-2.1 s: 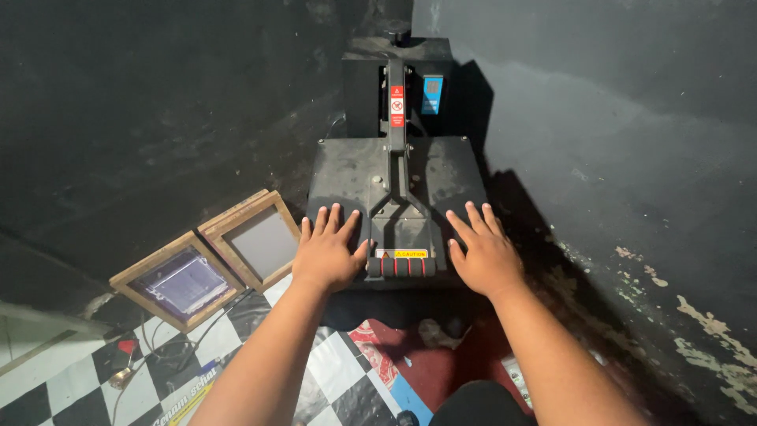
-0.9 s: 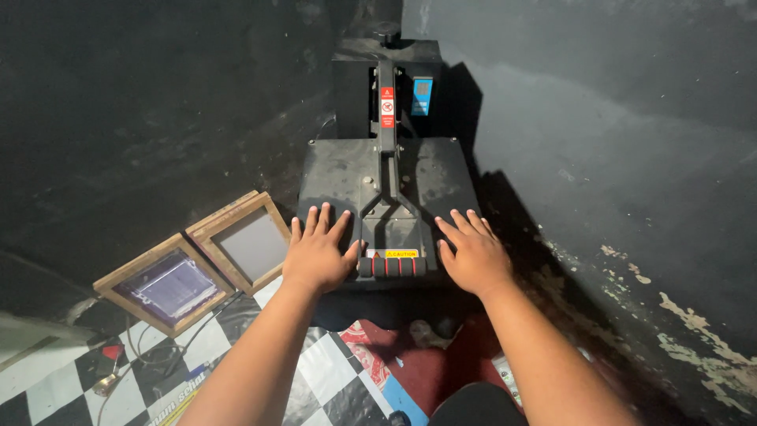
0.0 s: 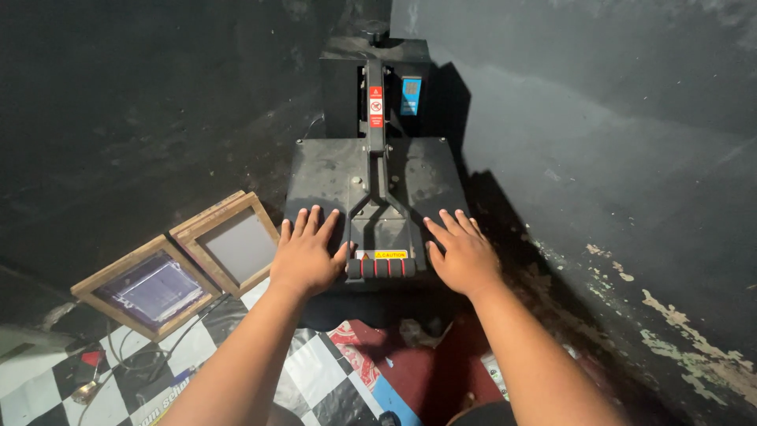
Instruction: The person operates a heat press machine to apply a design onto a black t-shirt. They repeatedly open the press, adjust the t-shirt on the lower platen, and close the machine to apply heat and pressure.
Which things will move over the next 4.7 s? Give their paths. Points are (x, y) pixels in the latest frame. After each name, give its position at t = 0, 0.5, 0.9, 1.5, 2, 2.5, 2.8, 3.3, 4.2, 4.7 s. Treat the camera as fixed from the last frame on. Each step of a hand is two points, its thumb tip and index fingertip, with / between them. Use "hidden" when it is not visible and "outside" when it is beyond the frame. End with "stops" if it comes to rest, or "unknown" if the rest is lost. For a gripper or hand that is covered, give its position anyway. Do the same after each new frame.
black heat press upper platen with lever handle: (377, 208) (377, 208) (377, 208) (383, 212) (385, 212) (390, 208) (380, 209) (378, 207) (381, 127) (381, 126)
left hand: (349, 243)/(336, 214) (350, 243)/(336, 213) (346, 245)/(335, 226) (421, 296)/(406, 265) (413, 289)/(396, 273) (397, 259)/(387, 209) (278, 273)/(290, 261) (277, 279)/(289, 263) (236, 132)/(255, 117) (342, 281)/(329, 247)
right hand: (431, 245)/(426, 222) (431, 245)/(426, 223) (456, 245)/(441, 236) (482, 265)/(466, 249) (483, 266)/(466, 251) (487, 260)/(470, 247) (486, 256)/(469, 248) (488, 261)/(475, 240) (530, 111)/(501, 120) (405, 281)/(405, 252)

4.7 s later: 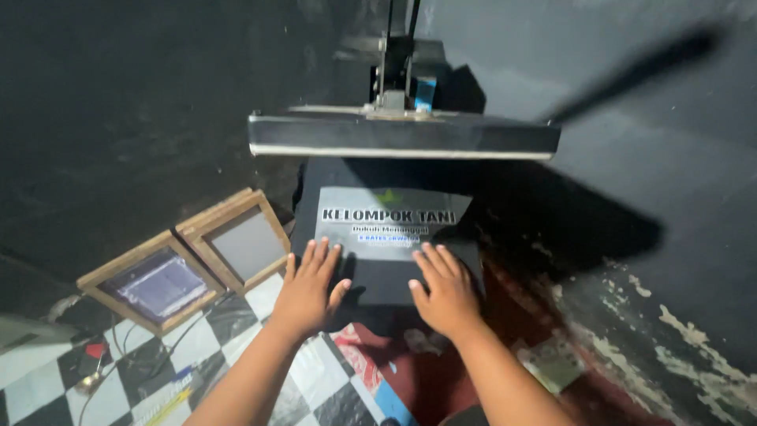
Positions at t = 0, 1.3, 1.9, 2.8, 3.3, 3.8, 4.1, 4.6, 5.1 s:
black heat press upper platen with lever handle: (400, 129) (400, 129) (400, 129) (400, 129) (400, 129) (398, 122) (400, 151) (393, 202) (392, 207)
left hand: (349, 282)/(338, 247) (351, 295)/(339, 264) (351, 299)/(338, 264) (348, 299)/(335, 265) (283, 213)/(267, 240) (269, 124)/(266, 123) (272, 135)/(260, 165) (292, 248)/(278, 268) (297, 263)/(282, 282)
right hand: (414, 285)/(415, 254) (408, 294)/(408, 266) (407, 294)/(408, 267) (404, 296)/(406, 266) (518, 201)/(506, 205) (529, 103)/(541, 129) (525, 150)/(540, 171) (495, 249)/(504, 264) (492, 261)/(497, 277)

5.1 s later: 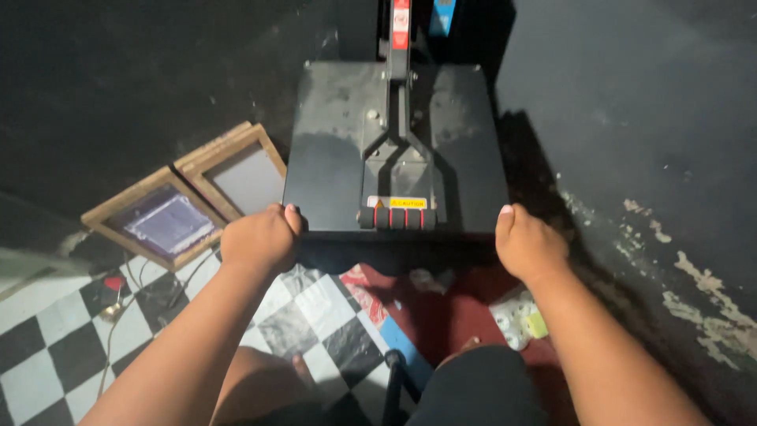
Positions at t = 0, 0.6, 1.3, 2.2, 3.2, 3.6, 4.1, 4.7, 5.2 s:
left hand: (292, 209)/(278, 228) (349, 174)/(332, 153) (348, 177)/(334, 157) (356, 178)/(343, 150) (358, 178)/(343, 144) (358, 178)/(345, 150) (358, 180)/(345, 151) unknown
right hand: (506, 209)/(509, 225) (450, 178)/(449, 148) (440, 180)/(449, 137) (438, 180)/(448, 138) (437, 185)/(440, 152) (438, 180)/(447, 137) (440, 182)/(443, 140) (438, 184)/(440, 146) (441, 187)/(440, 159)

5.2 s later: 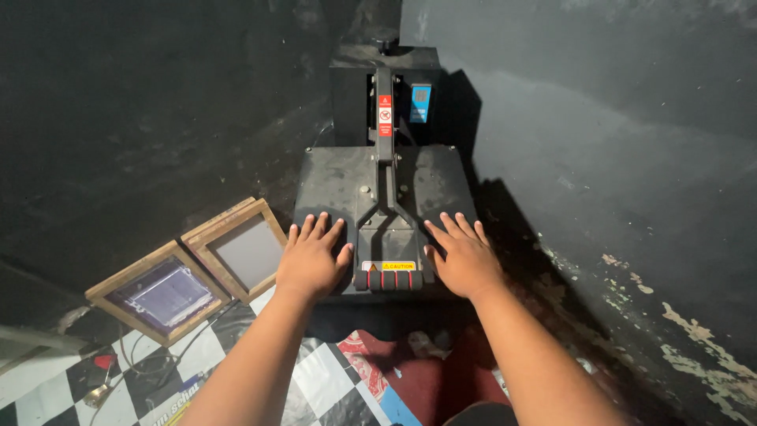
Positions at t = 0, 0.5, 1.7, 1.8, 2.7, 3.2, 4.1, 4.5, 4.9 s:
left hand: (351, 245)/(341, 223) (340, 246)/(337, 234) (322, 275)/(314, 243) (321, 276)/(317, 252) (330, 281)/(326, 256) (305, 283)/(322, 245) (333, 270)/(326, 245) (326, 269)/(325, 246) (311, 274)/(314, 261)
right hand: (428, 249)/(426, 224) (439, 245)/(436, 236) (475, 292)/(490, 254) (474, 289)/(472, 263) (349, 298)/(373, 279) (355, 295)/(373, 286) (360, 288)/(376, 275) (389, 289)/(394, 278) (387, 285)/(395, 281)

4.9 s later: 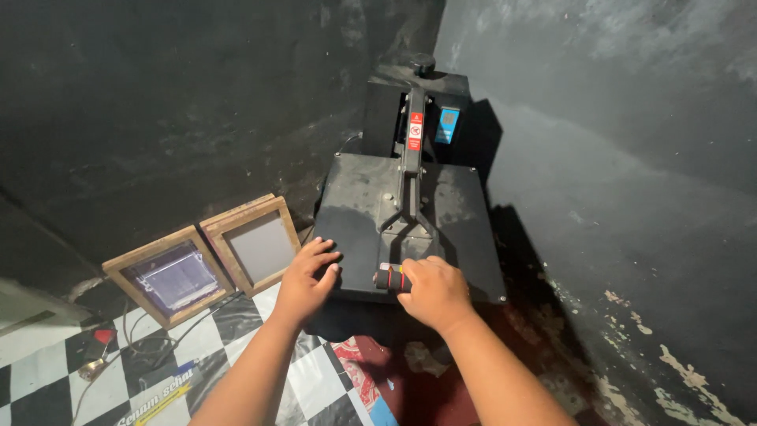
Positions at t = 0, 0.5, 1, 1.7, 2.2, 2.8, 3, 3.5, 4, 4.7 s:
black heat press upper platen with lever handle: (408, 226) (407, 226) (404, 226) (401, 225) (404, 226) (403, 223) (405, 222) (408, 224) (409, 223) (427, 166)
left hand: (334, 267)/(337, 255) (329, 272)/(328, 257) (329, 270)/(330, 256) (329, 272)/(329, 258) (329, 270)/(329, 258) (328, 266)/(329, 253) (329, 267)/(330, 252) (317, 265)/(331, 251) (312, 264)/(328, 251) (318, 140)/(331, 146)
right hand: (405, 286)/(414, 282) (401, 286)/(413, 282) (401, 286)/(412, 282) (404, 284)/(413, 283) (402, 287)/(414, 282) (403, 279)/(413, 239) (492, 272)/(491, 254) (507, 285)/(492, 268) (507, 284)/(491, 274) (557, 172)/(538, 178)

